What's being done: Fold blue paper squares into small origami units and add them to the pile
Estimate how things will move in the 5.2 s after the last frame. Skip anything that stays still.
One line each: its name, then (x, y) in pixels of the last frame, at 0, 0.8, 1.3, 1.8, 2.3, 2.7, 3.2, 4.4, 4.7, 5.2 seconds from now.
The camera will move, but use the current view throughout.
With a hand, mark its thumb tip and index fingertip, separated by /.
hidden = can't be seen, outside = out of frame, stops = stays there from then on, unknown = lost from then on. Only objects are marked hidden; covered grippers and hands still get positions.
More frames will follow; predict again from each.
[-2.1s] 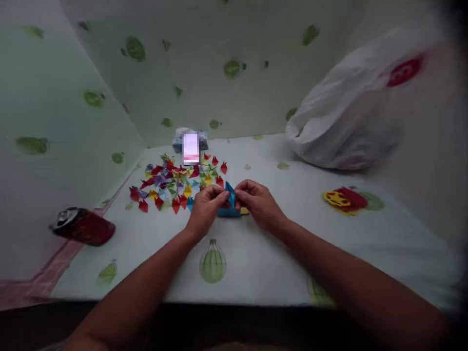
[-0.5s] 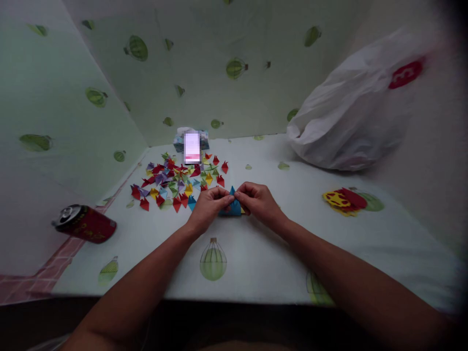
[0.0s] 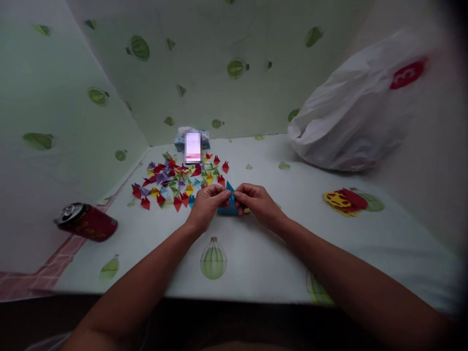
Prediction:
blue folded origami paper: (231, 193) (230, 193) (232, 194) (235, 198) (234, 210) (235, 199) (235, 198) (234, 191) stops
left hand: (234, 191)/(227, 195) (232, 190)/(226, 195) (236, 194)/(228, 196) (238, 197)/(231, 199) (239, 207)/(233, 204) (237, 201)/(232, 190) (238, 195)/(232, 203) (233, 190)/(231, 198) stops
right hand: (231, 193)/(238, 201) (229, 197)/(237, 203) (232, 192)/(238, 197) (233, 194)/(237, 198) (231, 196)/(239, 199) (235, 189)/(241, 191) (234, 190)/(241, 198) (239, 183)/(242, 195) (234, 189)/(240, 197) (236, 188)/(238, 194)

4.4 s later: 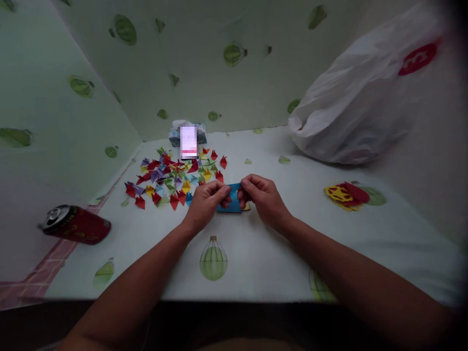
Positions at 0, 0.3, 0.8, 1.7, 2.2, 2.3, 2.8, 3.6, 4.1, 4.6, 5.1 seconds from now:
blue folded origami paper: (234, 188) (233, 189) (232, 189) (230, 193) (230, 195) (230, 195) (231, 197) (232, 199) (234, 194) (231, 190) (230, 183)
right hand: (239, 180)/(242, 193) (233, 187)/(240, 194) (235, 186)/(238, 191) (233, 189)/(236, 195) (231, 191)/(235, 197) (232, 191)/(236, 197) (232, 193)/(237, 198) (232, 189)/(239, 198) stops

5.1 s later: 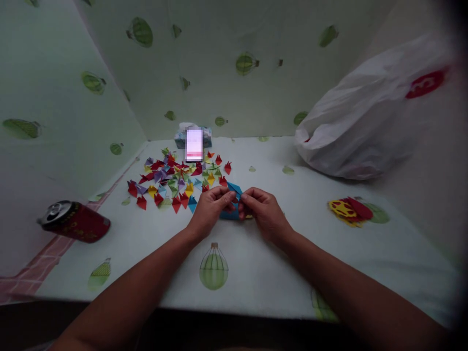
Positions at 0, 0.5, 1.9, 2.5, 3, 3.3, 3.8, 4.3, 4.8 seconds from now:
blue folded origami paper: (235, 190) (238, 200) (239, 201) (238, 203) (238, 203) (237, 205) (234, 203) (233, 205) (241, 194)
right hand: (238, 195)/(243, 204) (239, 194)/(244, 199) (238, 198)/(245, 201) (237, 199)/(244, 202) (236, 198)/(243, 202) (236, 200)/(242, 204) (230, 205)/(236, 212) (233, 202)/(238, 214) (241, 193)/(246, 199)

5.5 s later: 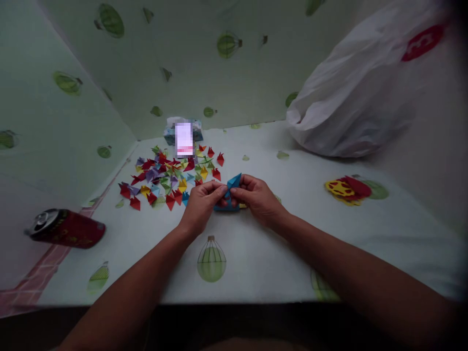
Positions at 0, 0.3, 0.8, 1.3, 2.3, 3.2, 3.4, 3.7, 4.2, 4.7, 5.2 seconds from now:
right hand: (228, 191)/(232, 190) (229, 191)/(232, 190) (228, 191)/(232, 190) (228, 190)/(232, 190) (229, 191)/(234, 191) (229, 185)/(235, 190) (232, 180)/(235, 190) (239, 170)/(240, 187) (238, 174)/(239, 186) stops

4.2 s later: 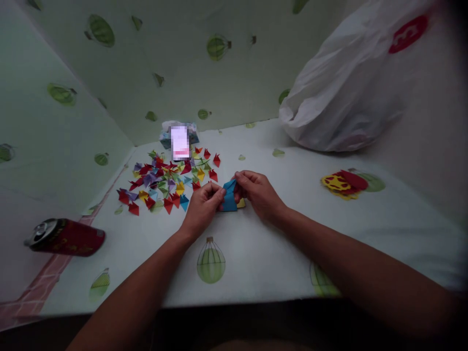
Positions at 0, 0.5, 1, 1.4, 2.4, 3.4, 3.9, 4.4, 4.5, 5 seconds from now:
left hand: (227, 189)/(222, 199) (227, 190)/(222, 197) (227, 190)/(223, 197) (227, 188)/(222, 197) (217, 180)/(216, 190) (225, 189)/(220, 184) stops
right hand: (232, 174)/(235, 186) (234, 173)/(232, 186) (232, 174)/(232, 184) (229, 180)/(235, 188) (224, 188)/(232, 193) (223, 187)/(229, 193) (226, 183)/(229, 191) (225, 187)/(228, 190) stops

